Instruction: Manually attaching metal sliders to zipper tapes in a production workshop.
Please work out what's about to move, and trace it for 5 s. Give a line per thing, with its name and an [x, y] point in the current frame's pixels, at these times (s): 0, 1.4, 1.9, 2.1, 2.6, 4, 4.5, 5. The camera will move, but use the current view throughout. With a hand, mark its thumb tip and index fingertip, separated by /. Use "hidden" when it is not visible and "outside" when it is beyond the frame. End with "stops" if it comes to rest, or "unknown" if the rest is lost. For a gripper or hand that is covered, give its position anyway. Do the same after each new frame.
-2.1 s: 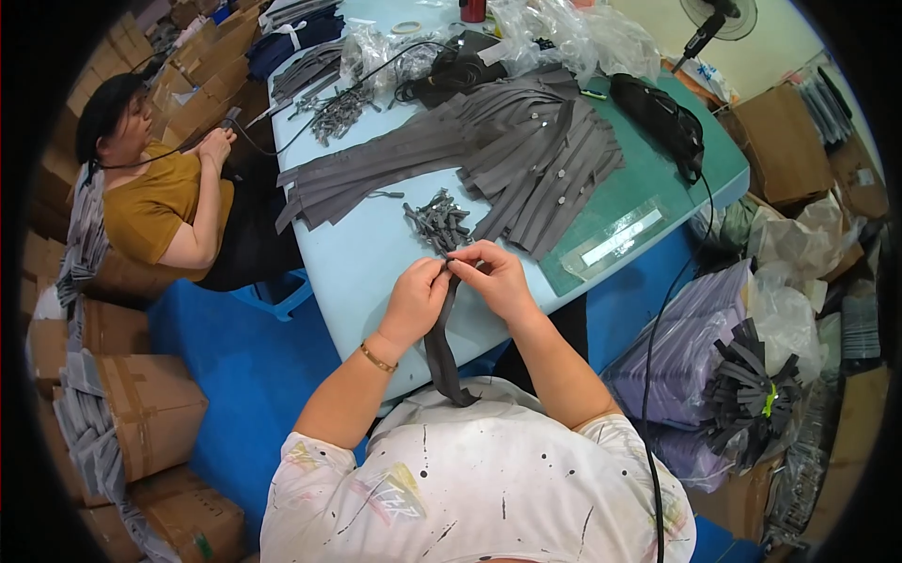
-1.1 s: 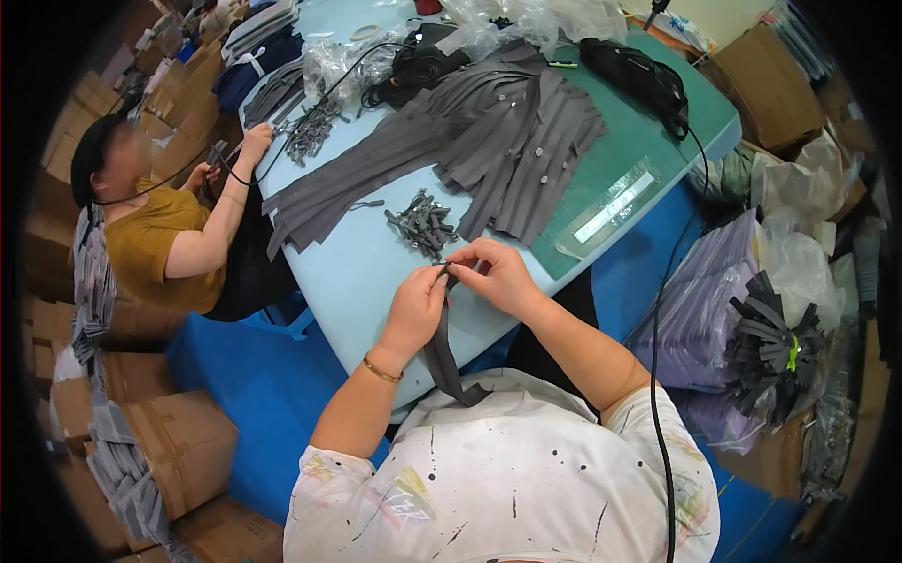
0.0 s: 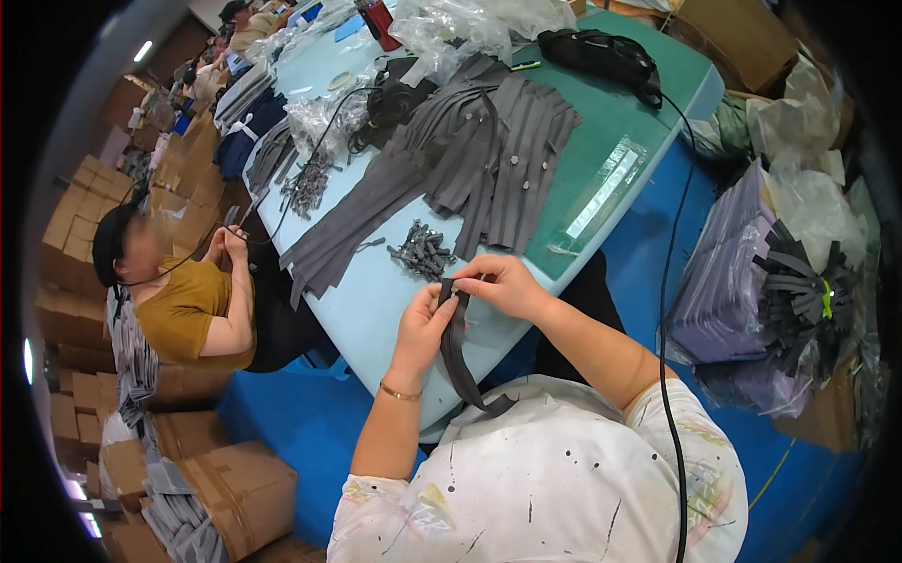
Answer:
left hand: [453, 300]/[457, 293] [448, 296]/[450, 294] [450, 299]/[452, 299] [451, 299]/[452, 298] [444, 293]/[444, 275] [451, 302]/[456, 289] [452, 302]/[455, 295] [456, 298]/[464, 298]
right hand: [463, 285]/[454, 278] [461, 287]/[452, 278] [464, 289]/[454, 280] [462, 290]/[454, 281] [461, 290]/[462, 282] [466, 298]/[474, 282] [468, 300]/[457, 282] [469, 292]/[458, 278]

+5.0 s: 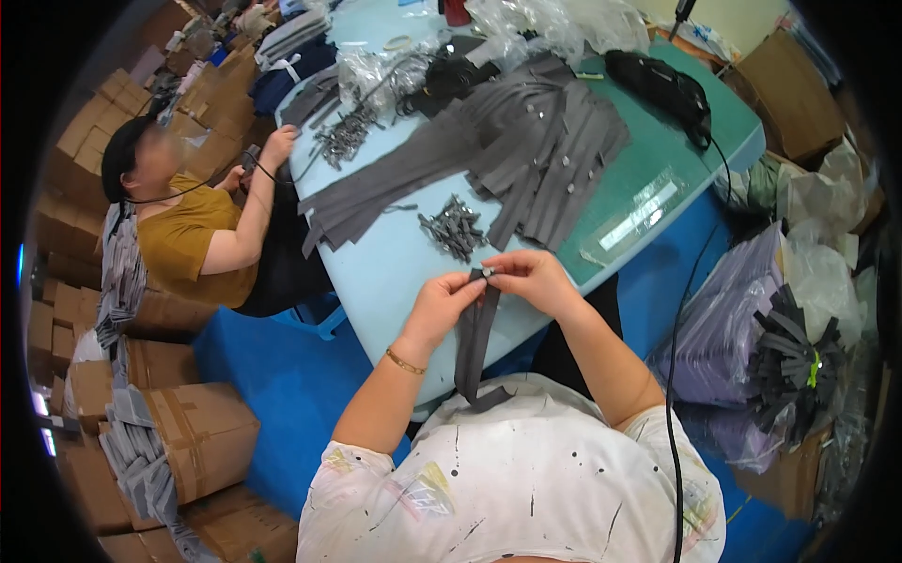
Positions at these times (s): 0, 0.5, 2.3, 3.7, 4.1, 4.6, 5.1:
gray zipper tape: [472, 342] [473, 353] [467, 346] [478, 347] [514, 292] [511, 259] [535, 186]
small metal zipper slider: [486, 272] [493, 279] [485, 271] hidden hidden [512, 264] hidden
left hand: [481, 285]/[488, 287] [489, 294]/[494, 296] [485, 284]/[491, 283] [491, 292]/[488, 278] [511, 309]/[506, 316] [503, 295]/[507, 271] [484, 279]/[476, 249]
right hand: [495, 282]/[486, 266] [499, 287]/[491, 271] [494, 279]/[491, 269] [498, 279]/[494, 274] [555, 234]/[550, 232] [537, 204]/[555, 230] [552, 137]/[566, 141]

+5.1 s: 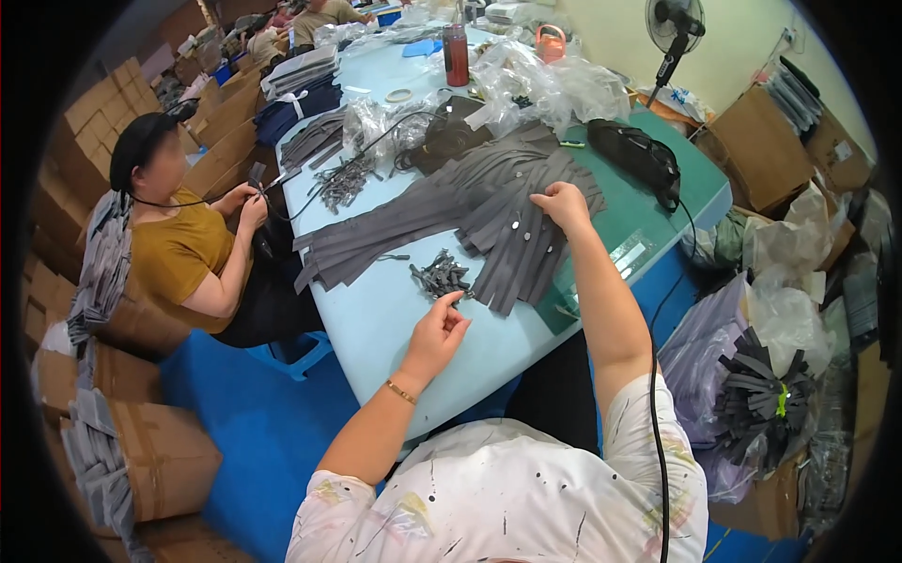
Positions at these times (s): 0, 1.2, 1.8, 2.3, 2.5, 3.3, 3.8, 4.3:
gray zipper tape: [516, 242] [534, 234] [534, 234] hidden hidden hidden hidden hidden
bunch of gray zipper tapes: [395, 220] [381, 210] [307, 175] [334, 289] [389, 322] [416, 328] [402, 344] [425, 373]
left hand: [468, 324]/[462, 297] [368, 213]/[367, 204] [299, 181]/[302, 175] [339, 310]/[349, 286] [388, 329]/[401, 305] [399, 336]/[408, 322] [367, 293]/[377, 283] [438, 326]/[438, 315]
right hand: [534, 198]/[546, 202] [520, 281]/[520, 263] unknown

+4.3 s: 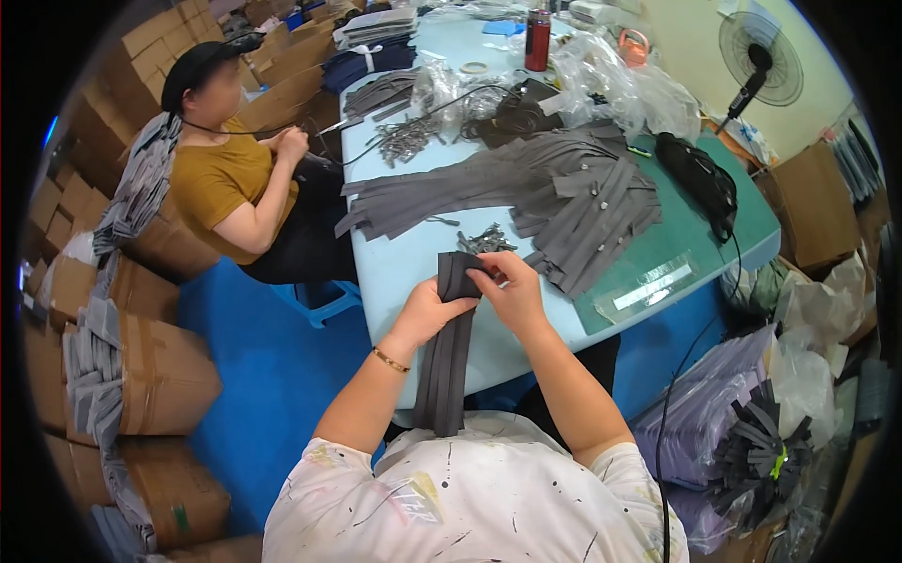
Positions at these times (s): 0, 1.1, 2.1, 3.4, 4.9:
bunch of gray zipper tapes: [450, 342] [449, 359] [452, 370] [496, 243] [450, 367]
left hand: [473, 298]/[475, 286] [466, 313]/[469, 300] [467, 317]/[475, 301] [482, 370]/[491, 334] [481, 327]/[488, 324]
right hand: [474, 274]/[480, 259] [487, 311]/[484, 297] [490, 300]/[503, 293] [527, 215]/[506, 215] [479, 312]/[485, 296]

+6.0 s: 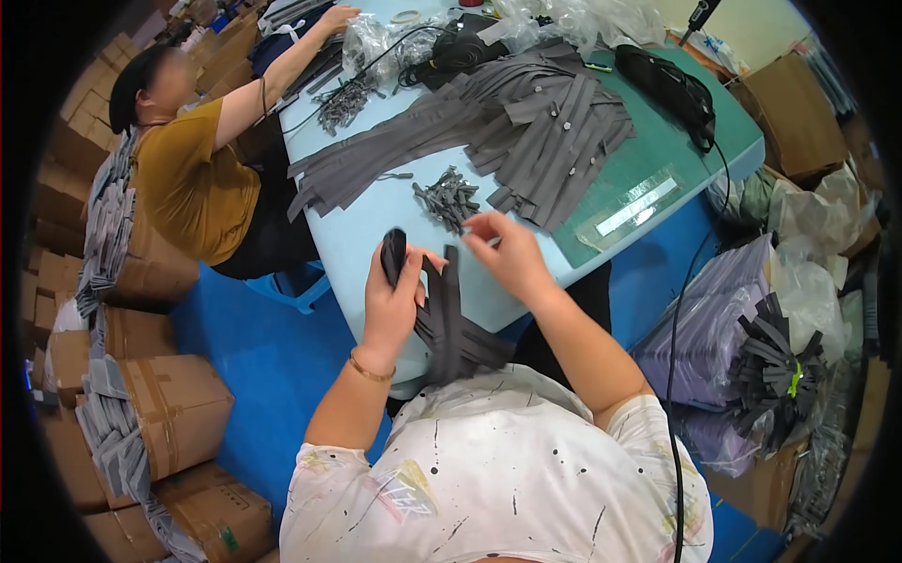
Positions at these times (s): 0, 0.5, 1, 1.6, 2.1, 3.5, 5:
bunch of gray zipper tapes: [424, 321] [432, 302] [427, 312] [426, 309] [425, 309] [424, 304] [432, 311]
gray zipper tape: [451, 312] [458, 306] [449, 309] [445, 308] [442, 309] [469, 302] [467, 315]
small metal zipper slider: hidden [473, 213] [457, 239] [451, 239] [450, 240] [457, 229] [455, 243]
left hand: [421, 254]/[424, 256] [445, 249]/[446, 245] [456, 251]/[456, 246] [450, 247]/[449, 245] [449, 252]/[449, 246] [428, 237]/[427, 215] [447, 253]/[443, 251]
right hand: [469, 242]/[472, 228] [480, 218]/[476, 217] [468, 232]/[457, 236] [462, 235]/[455, 232] [458, 238]/[454, 235] [462, 232]/[470, 222] [466, 251]/[455, 233]

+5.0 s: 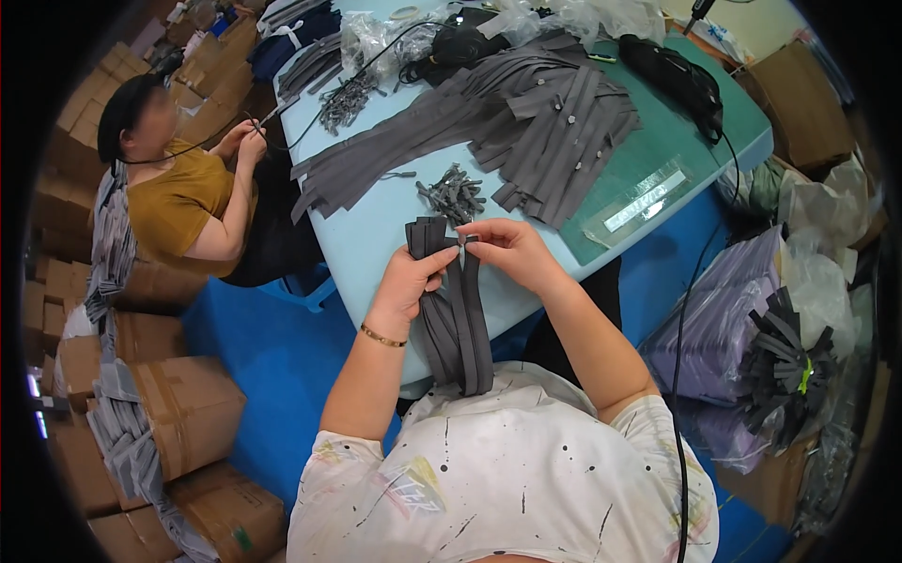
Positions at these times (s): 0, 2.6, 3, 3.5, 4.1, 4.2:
bunch of gray zipper tapes: [438, 310] [463, 313] [460, 315] [460, 315] [458, 305] [454, 302]
gray zipper tape: [474, 312] [478, 312] [479, 315] [475, 314] [558, 154] [578, 142]
left hand: [453, 251]/[449, 249] [467, 259]/[471, 254] [467, 257]/[470, 255] [472, 256]/[471, 258] [481, 246]/[482, 235] [471, 245]/[475, 233]
right hand: [472, 248]/[460, 230] [473, 248]/[474, 240] [472, 255]/[475, 246] [474, 251]/[478, 245] [605, 76]/[603, 82] [611, 60]/[610, 61]

